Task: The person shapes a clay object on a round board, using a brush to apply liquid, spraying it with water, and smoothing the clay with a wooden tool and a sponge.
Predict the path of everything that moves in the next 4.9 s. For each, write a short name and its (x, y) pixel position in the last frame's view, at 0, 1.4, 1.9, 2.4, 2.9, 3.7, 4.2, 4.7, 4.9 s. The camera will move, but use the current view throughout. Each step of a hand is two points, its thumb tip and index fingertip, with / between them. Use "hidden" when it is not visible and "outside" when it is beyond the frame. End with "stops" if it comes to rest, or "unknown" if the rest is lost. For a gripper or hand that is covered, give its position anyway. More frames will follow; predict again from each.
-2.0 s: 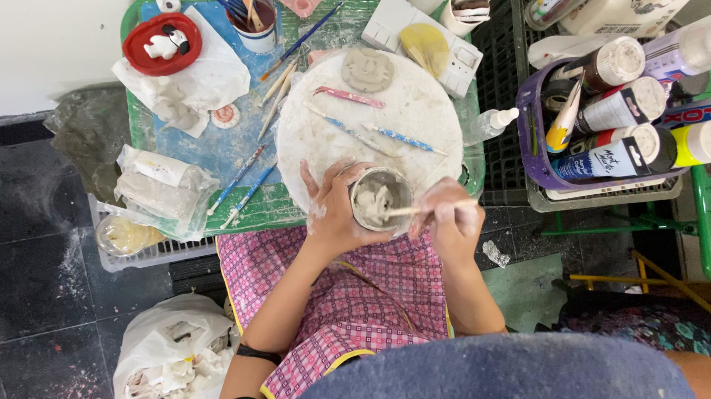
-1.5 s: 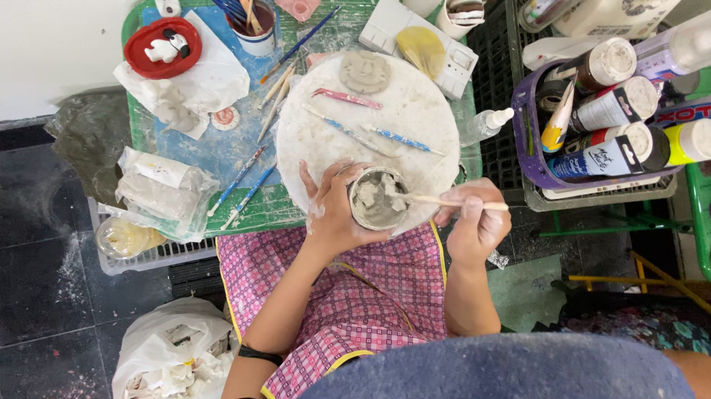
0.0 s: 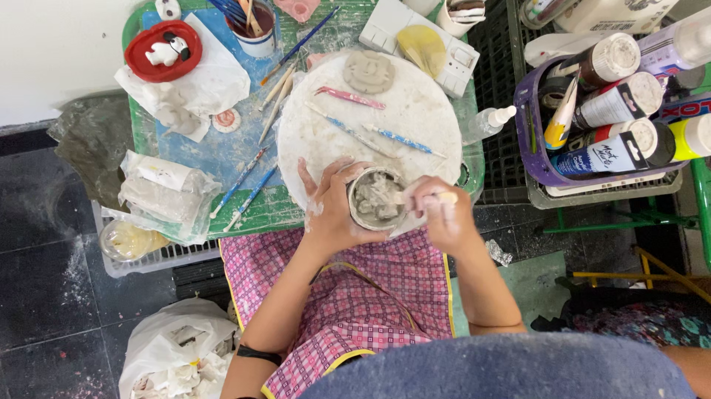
wooden stirring spatula: (420, 198) (419, 200) (419, 205) (423, 206) (422, 215) (427, 196) (424, 179) (442, 203) (435, 205)
right hand: (424, 192)/(416, 201) (424, 191)/(416, 196) (424, 198)/(417, 206) (427, 201)/(419, 206) (426, 221)/(420, 213) (436, 183)/(427, 195) (441, 164)/(428, 166) (463, 196)/(452, 187) (452, 209)/(438, 200)

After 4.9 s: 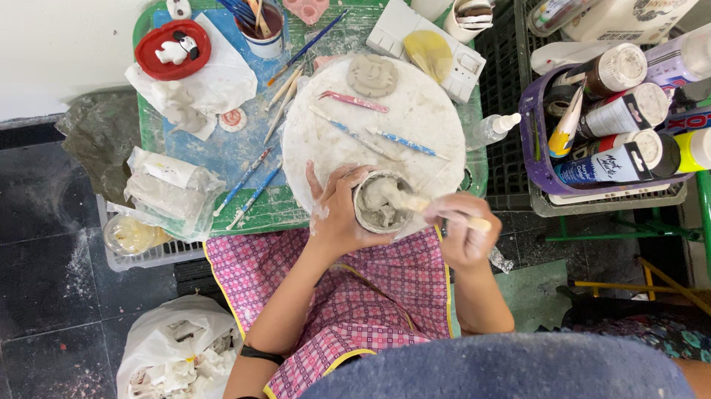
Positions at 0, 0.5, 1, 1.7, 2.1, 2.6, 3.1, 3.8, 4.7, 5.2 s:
wooden stirring spatula: (440, 211) (431, 209) (419, 205) (417, 194) (435, 191) (449, 197) (414, 187) (426, 188) (462, 199) (443, 195)
right hand: (457, 215)/(443, 206) (451, 213)/(438, 217) (424, 199)/(418, 211) (421, 184)/(415, 196) (453, 180)/(439, 188) (448, 196)/(437, 201) (413, 185)/(409, 189) (445, 178)/(424, 185) (498, 185)/(488, 182) (481, 190)/(472, 184)

